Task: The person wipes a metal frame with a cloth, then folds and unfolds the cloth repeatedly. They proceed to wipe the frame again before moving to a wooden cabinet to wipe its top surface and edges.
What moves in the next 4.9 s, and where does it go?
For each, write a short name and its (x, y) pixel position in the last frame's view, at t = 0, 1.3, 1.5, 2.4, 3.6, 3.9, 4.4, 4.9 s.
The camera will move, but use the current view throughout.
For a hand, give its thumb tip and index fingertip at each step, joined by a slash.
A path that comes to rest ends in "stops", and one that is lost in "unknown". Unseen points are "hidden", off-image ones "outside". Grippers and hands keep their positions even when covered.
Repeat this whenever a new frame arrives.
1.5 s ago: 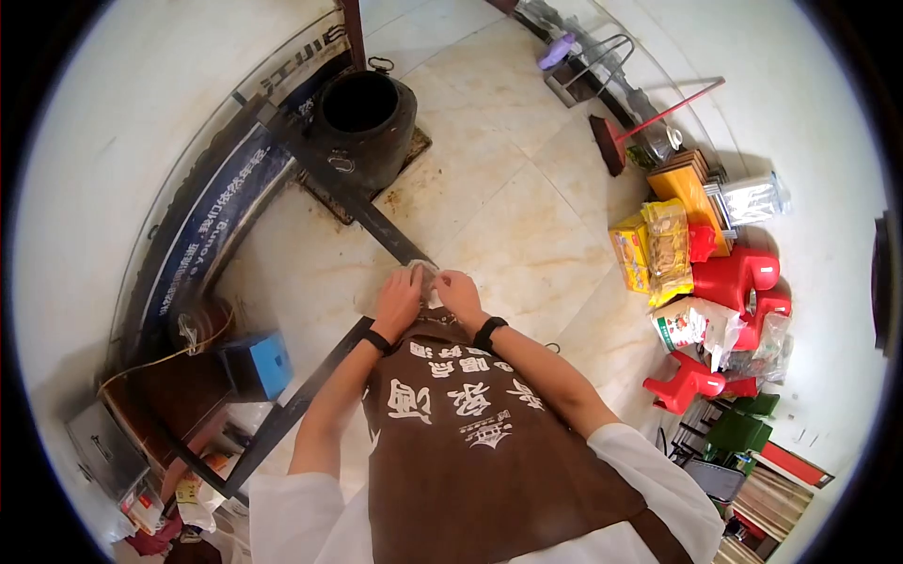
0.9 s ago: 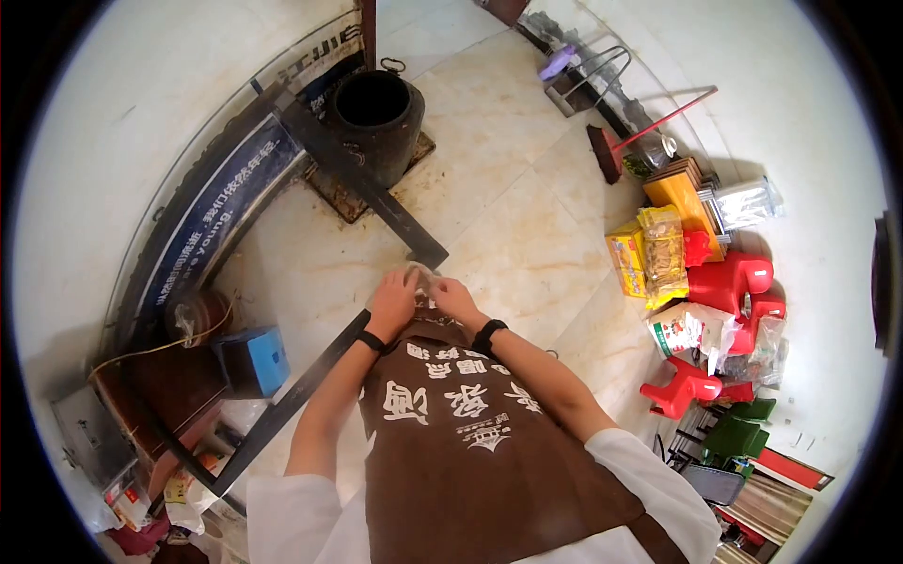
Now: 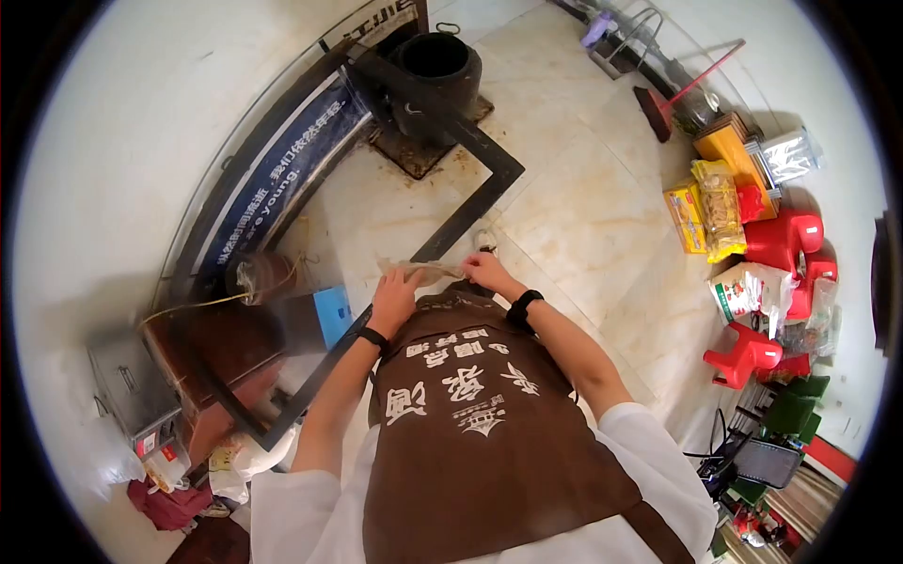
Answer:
beige cleaning cloth: (427, 272) (396, 330) (394, 378) (338, 526) (392, 438) (357, 437) (344, 439) (333, 433)
left hand: (408, 287)/(421, 267) (422, 350)/(418, 343) (399, 384)/(396, 379) (321, 515)/(321, 510) (389, 444)/(388, 438) (353, 440)/(352, 436) (347, 443)/(345, 426) (335, 440)/(330, 428)
right hand: (461, 261)/(463, 267) (425, 338)/(423, 328) (398, 375)/(394, 366) (329, 510)/(322, 500) (399, 429)/(393, 424) (361, 433)/(354, 427) (345, 440)/(341, 434) (341, 434)/(339, 428)

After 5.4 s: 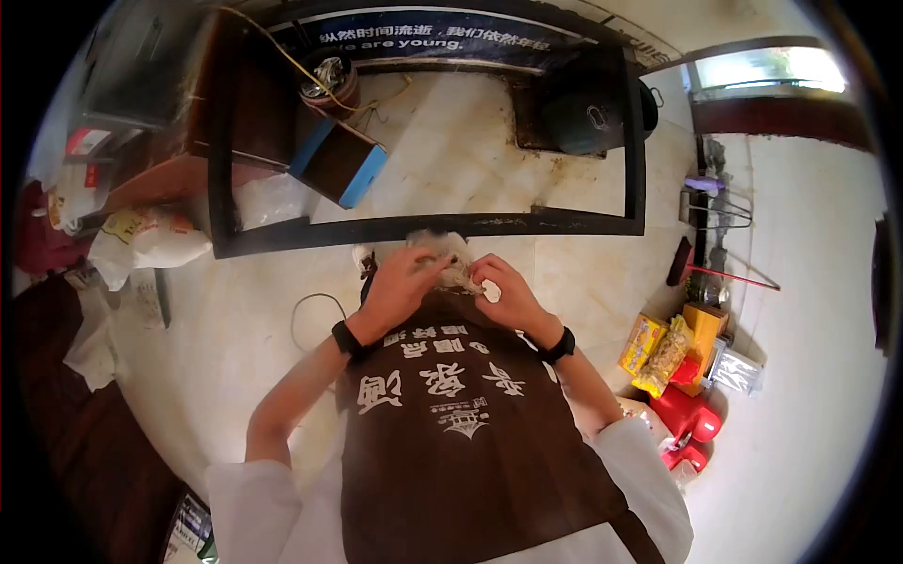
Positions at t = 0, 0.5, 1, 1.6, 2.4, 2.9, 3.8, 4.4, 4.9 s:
beige cleaning cloth: (444, 259) (508, 242) (440, 263) (437, 277) (617, 222) (601, 221) (588, 222) stops
left hand: (435, 279)/(447, 263) (476, 272)/(479, 262) (438, 270)/(431, 256) (385, 286)/(384, 273) (607, 219)/(618, 203) (586, 233)/(593, 212) (575, 233)/(573, 224) stops
right hand: (481, 290)/(483, 280) (527, 277)/(533, 264) (459, 269)/(471, 260) (485, 281)/(492, 271) (627, 236)/(641, 233) (601, 231)/(618, 221) (590, 205)/(587, 202) stops

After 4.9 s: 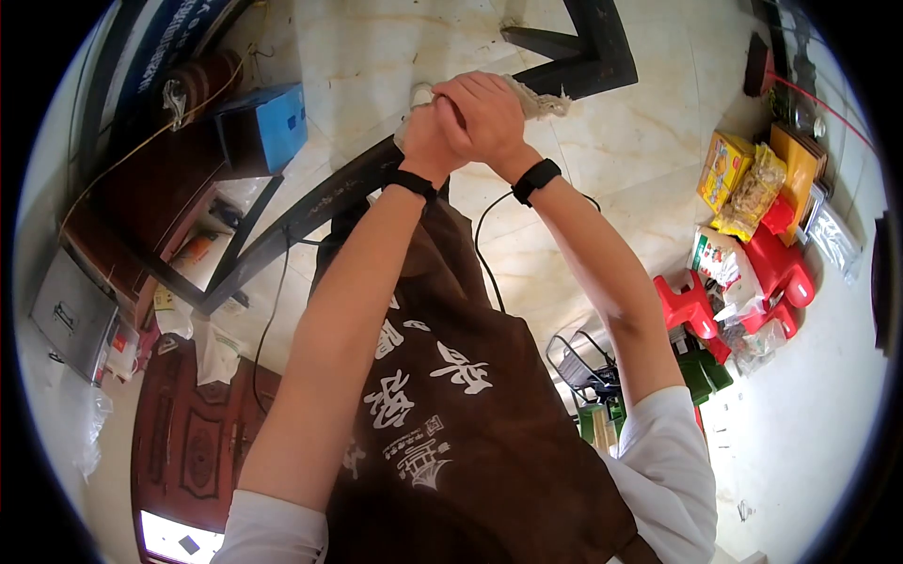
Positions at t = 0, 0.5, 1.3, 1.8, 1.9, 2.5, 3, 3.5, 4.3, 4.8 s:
beige cleaning cloth: (484, 104) (488, 105) (401, 143) (294, 224) (277, 238) (243, 274) (256, 257) (255, 269) (325, 201) (422, 142)
left hand: (476, 121)/(468, 111) (476, 115)/(469, 104) (398, 142)/(401, 112) (301, 217)/(294, 195) (287, 232)/(279, 212) (258, 265)/(242, 250) (258, 260)/(238, 247) (249, 267)/(239, 249) (324, 197)/(310, 188) (416, 142)/(397, 128)
right hand: (446, 97)/(442, 89) (443, 100)/(441, 93) (372, 159)/(366, 137) (270, 241)/(260, 230) (256, 256)/(245, 246) (238, 296)/(227, 292) (268, 275)/(280, 264) (246, 277)/(269, 269) (342, 194)/(364, 194) (446, 130)/(478, 142)

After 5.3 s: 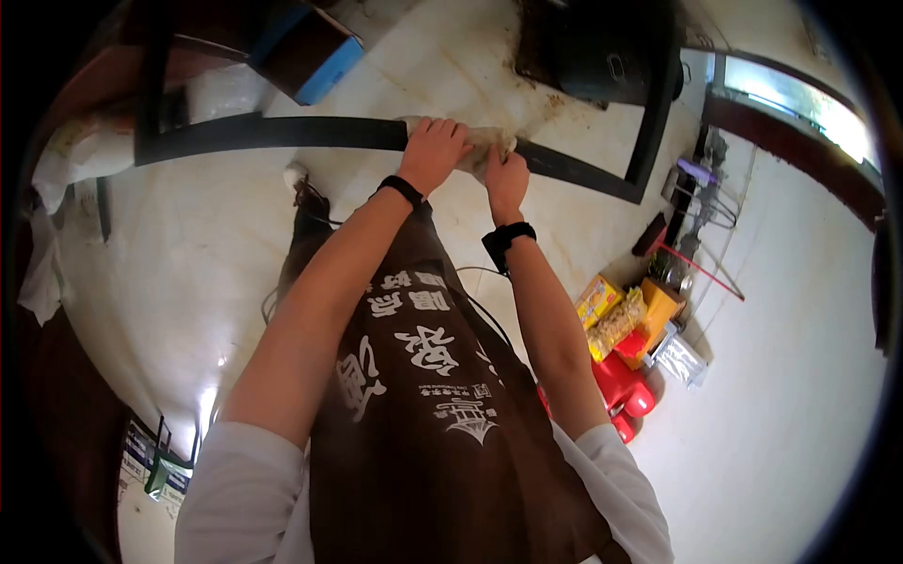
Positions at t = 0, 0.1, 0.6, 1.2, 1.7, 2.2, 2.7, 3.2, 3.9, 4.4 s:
beige cleaning cloth: (470, 144) (426, 140) (233, 146) (196, 143) (168, 141) (73, 189) (98, 247) (121, 295) (148, 277) (97, 183)
left hand: (468, 141)/(459, 128) (426, 134)/(415, 123) (227, 159)/(216, 123) (195, 164)/(185, 127) (150, 155)/(154, 144) (70, 199)/(77, 178) (96, 241)/(101, 229) (116, 294)/(119, 279) (100, 266)/(100, 256) (48, 201)/(49, 193)
right hand: (491, 141)/(498, 160) (451, 134)/(459, 153) (257, 153)/(279, 157) (199, 174)/(202, 133) (154, 150)/(158, 116) (85, 174)/(85, 144) (106, 250)/(101, 224) (132, 284)/(121, 273) (207, 278)/(202, 261) (181, 151)/(172, 127)

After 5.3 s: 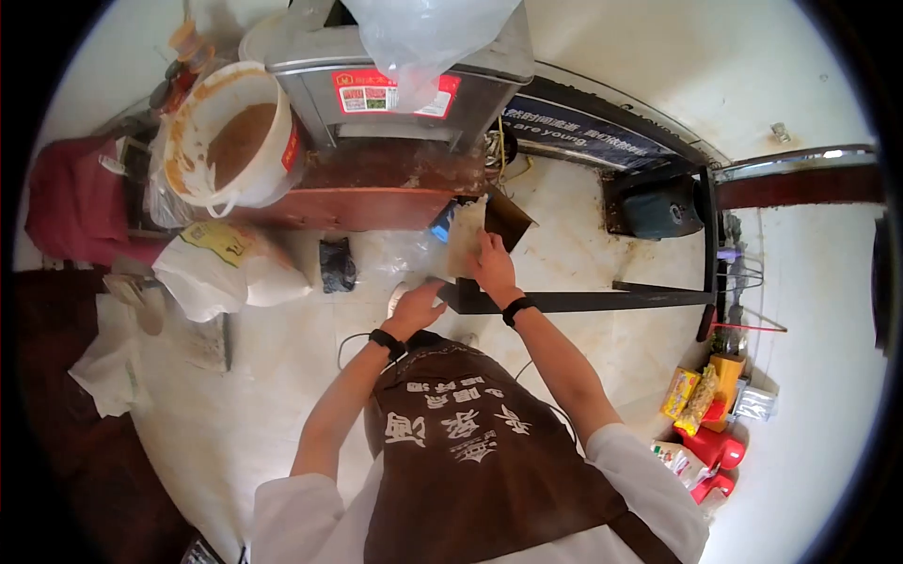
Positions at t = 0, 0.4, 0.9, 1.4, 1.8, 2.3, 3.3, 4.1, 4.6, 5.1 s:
beige cleaning cloth: (466, 237) (463, 240) (487, 274) (524, 292) (555, 299) (552, 302) (611, 301) (670, 305) (699, 309) (722, 328)
left hand: (444, 303)/(442, 279) (445, 304)/(447, 280) (462, 312)/(481, 282) (515, 319)/(523, 296) (538, 337)/(552, 301) (545, 341)/(556, 303) (603, 329)/(614, 301) (659, 327)/(667, 298) (686, 328)/(696, 310) (711, 342)/(713, 336)
right hand: (472, 249)/(479, 229) (471, 260)/(473, 245) (474, 302)/(476, 292) (527, 319)/(526, 315) (555, 334)/(557, 331) (552, 320)/(558, 321) (616, 317)/(611, 318) (674, 312)/(669, 314) (699, 327)/(694, 327) (722, 348)/(722, 349)

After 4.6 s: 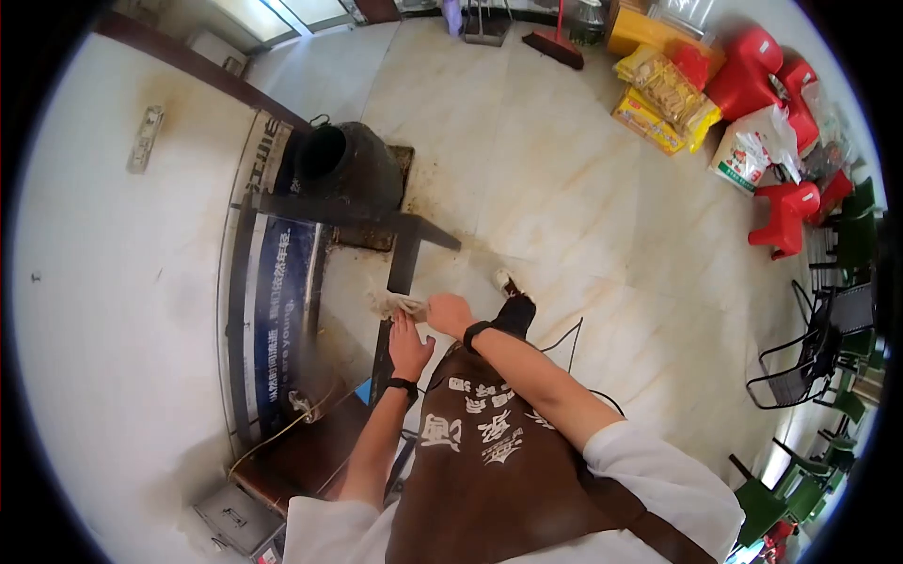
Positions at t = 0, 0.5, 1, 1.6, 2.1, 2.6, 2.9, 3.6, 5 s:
beige cleaning cloth: (401, 306) (442, 248) (543, 300) (501, 432) (481, 467) (450, 543) (453, 550) (397, 507) (372, 392)
left hand: (428, 335)/(404, 306) (468, 270)/(460, 260) (525, 305)/(516, 283) (501, 433)/(499, 410) (483, 476)/(473, 471) (450, 546)/(443, 543) (456, 551)/(453, 551) (362, 520)/(355, 518) (381, 421)/(366, 404)
right hand: (430, 308)/(434, 307) (483, 252)/(490, 244) (549, 275)/(543, 258) (509, 434)/(494, 435) (494, 460)/(488, 456) (455, 540)/(448, 538) (453, 551)/(448, 547) (419, 487)/(418, 481) (371, 399)/(378, 394)

